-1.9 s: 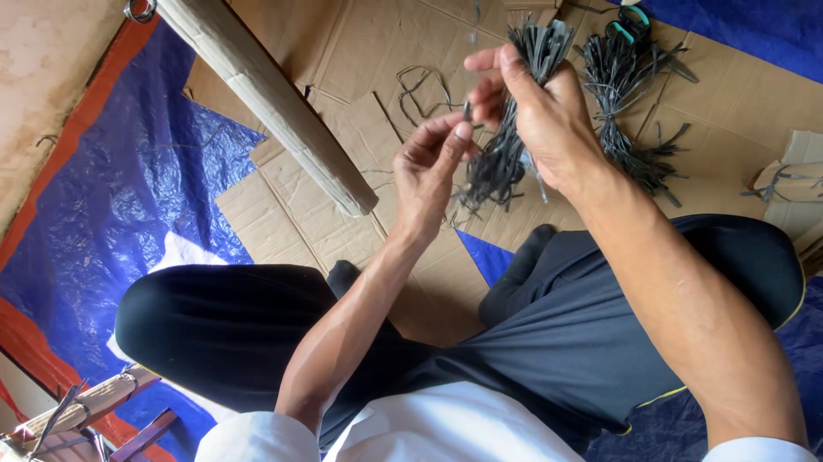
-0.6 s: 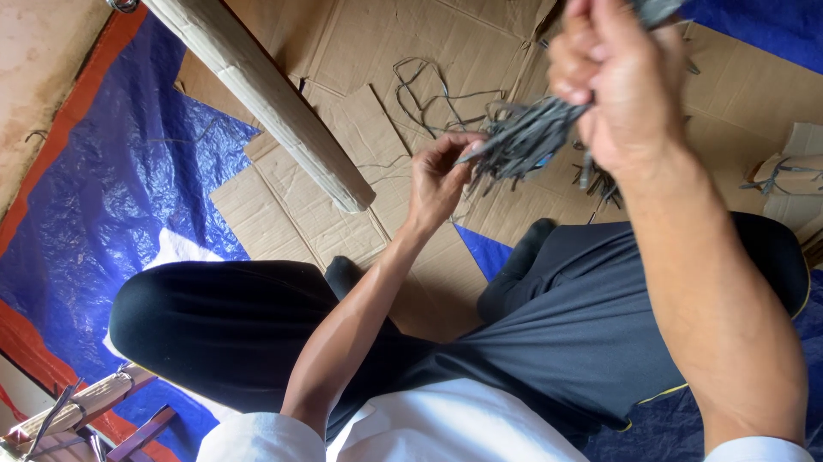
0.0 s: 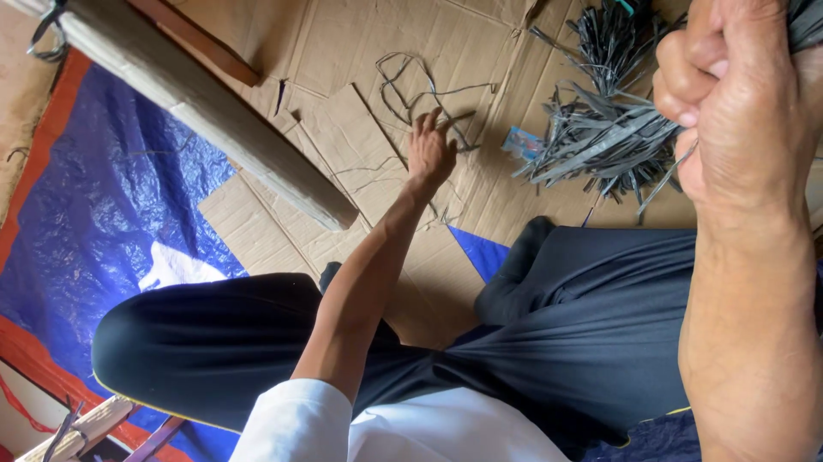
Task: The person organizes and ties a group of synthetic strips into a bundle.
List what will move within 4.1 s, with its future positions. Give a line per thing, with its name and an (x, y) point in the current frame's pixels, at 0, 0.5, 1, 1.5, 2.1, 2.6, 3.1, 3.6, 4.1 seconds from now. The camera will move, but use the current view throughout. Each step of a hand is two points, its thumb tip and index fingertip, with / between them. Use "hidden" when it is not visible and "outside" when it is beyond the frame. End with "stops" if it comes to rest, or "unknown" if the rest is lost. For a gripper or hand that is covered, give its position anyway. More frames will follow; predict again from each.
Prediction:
bundle of dark grey plastic strips: (707, 103) (607, 80) (495, 106) (668, 59) (582, 102) (475, 125) (597, 81) (688, 71) (597, 72)
single grey plastic strip: (427, 98) (420, 82) (460, 126) hidden hidden hidden hidden hidden hidden
single grey plastic strip: hidden hidden (381, 126) (381, 126) (401, 131) (380, 156) hidden hidden hidden
single grey plastic strip: (423, 67) (423, 67) (423, 67) (423, 67) (423, 67) (423, 67) (423, 67) (423, 67) (443, 87)
left hand: (455, 143)/(452, 118) (429, 98)/(429, 82) (461, 140)/(468, 121) (445, 181)/(451, 167) (403, 126)/(399, 114) (417, 118)/(418, 97) (489, 149)/(489, 140) (441, 117)/(417, 97) (437, 107)/(434, 88)
right hand: outside/(720, 80) outside/(588, 68) (464, 54)/(462, 92) (732, 2)/(673, 52) (534, 11)/(547, 55) (435, 93)/(434, 89) (624, 18)/(594, 85) (717, 14)/(672, 76) outside/(579, 67)

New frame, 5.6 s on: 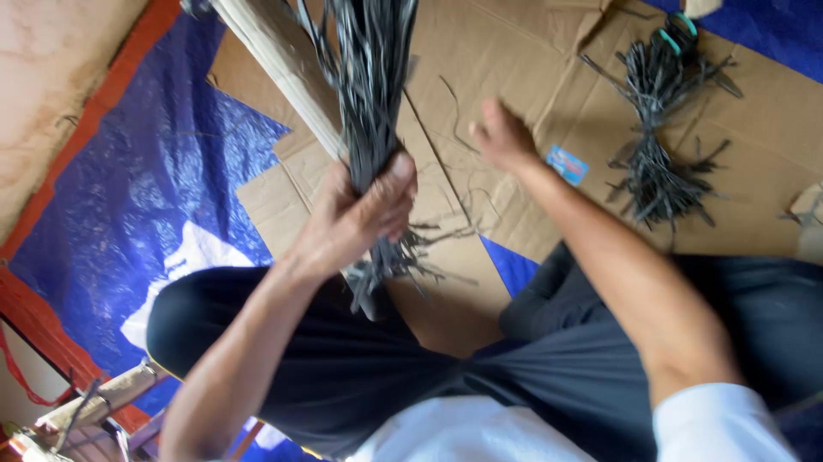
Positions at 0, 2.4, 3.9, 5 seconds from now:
bundle of dark grey plastic strips: (370, 141) (361, 161) (388, 87) (353, 96)
grey plastic tying strip: (458, 118) hidden (436, 110) (454, 72)
left hand: (410, 163)/(410, 196) (379, 134)/(404, 164) (429, 98)/(439, 105) (372, 72)/(398, 91)
right hand: (473, 125)/(490, 102) outside (441, 124)/(448, 126) (586, 53)/(593, 68)

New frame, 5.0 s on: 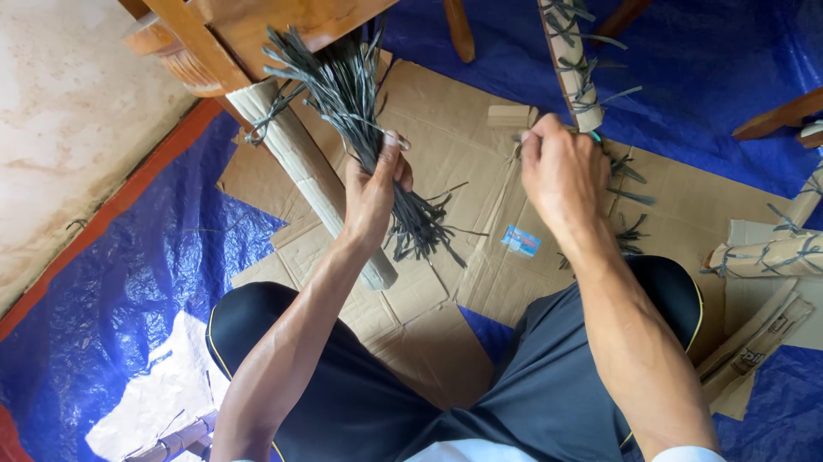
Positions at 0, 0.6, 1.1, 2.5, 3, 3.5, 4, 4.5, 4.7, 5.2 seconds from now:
bundle of dark grey plastic strips: (373, 151) (415, 164) (427, 175) (437, 193) (441, 255) (443, 255) (442, 251) (443, 252) (438, 251) (437, 257)
grey plastic tying strip: (444, 139) (434, 179) hidden (444, 189) (447, 225) (448, 245) (444, 243) (441, 242) stops
left hand: (389, 135)/(404, 150) (432, 155)/(448, 138) (443, 158)/(465, 145) (427, 195)/(436, 185) (431, 252)/(437, 249) (441, 257)/(439, 247) (437, 253)/(438, 243) (442, 243)/(442, 239) (440, 244)/(442, 220) (440, 257)/(435, 221)
right hand: (529, 129)/(535, 138) (449, 189)/(434, 183) (431, 198)/(436, 191) (438, 194)/(435, 200) (436, 254)/(449, 254) (449, 250)/(448, 252) (442, 243)/(445, 242) (445, 255)/(439, 249) (442, 244)/(435, 240) (443, 238)/(441, 250)

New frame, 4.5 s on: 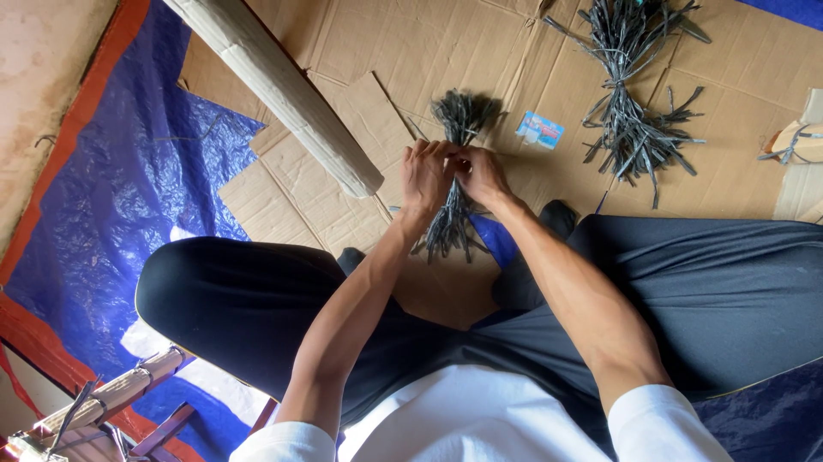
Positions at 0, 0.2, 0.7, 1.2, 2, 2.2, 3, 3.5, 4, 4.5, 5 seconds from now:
bundle of dark grey plastic strips: (455, 167) (450, 166) (449, 173) (446, 164) (442, 161) (439, 154) (456, 137) (438, 142) (439, 142) (436, 142) (432, 146)
grey plastic tying strip: (453, 155) (453, 147) (455, 147) (446, 148) (441, 149) (439, 148) (450, 135) (438, 141) (437, 137) (436, 139) (433, 142)
left hand: (453, 156)/(453, 151) (451, 158)/(451, 128) (452, 173)/(443, 129) (440, 157)/(437, 143) (437, 149)/(440, 154) (419, 149)/(422, 148) (410, 137)/(408, 129) (427, 143)/(427, 139) (430, 138)/(423, 133) (434, 139)/(423, 125) (425, 137)/(418, 136)
right hand: (459, 169)/(451, 163) (454, 157)/(445, 154) (455, 149)/(453, 163) (456, 150)/(460, 146) (452, 158)/(454, 152) (462, 152)/(464, 151) (464, 129)/(468, 129) (443, 144)/(442, 140) (444, 143)/(441, 131) (444, 139)/(447, 137) (438, 141)/(447, 141)

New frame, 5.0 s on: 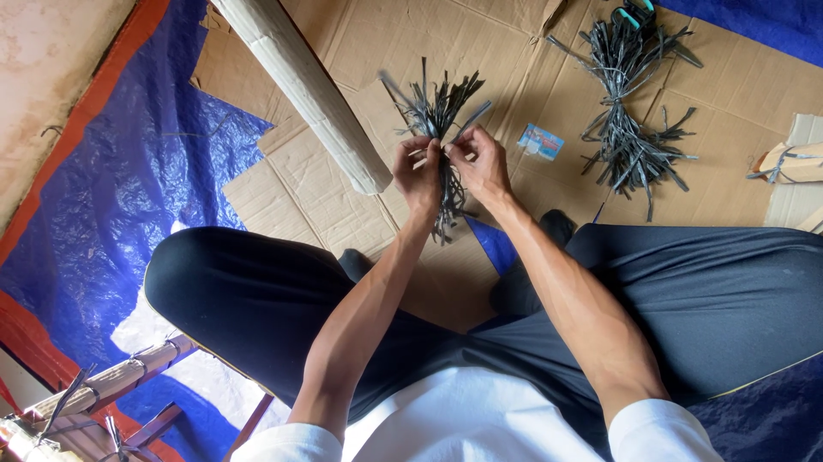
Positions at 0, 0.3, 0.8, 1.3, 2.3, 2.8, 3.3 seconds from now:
bundle of dark grey plastic strips: (441, 150) (440, 151) (438, 151) (440, 152) (445, 151) (459, 154) (446, 149)
left hand: (435, 142)/(428, 141) (435, 143)/(426, 136) (433, 144)/(426, 142) (438, 150)/(437, 138) (443, 153)/(441, 145) (446, 153)/(447, 143) (431, 150)/(433, 146)

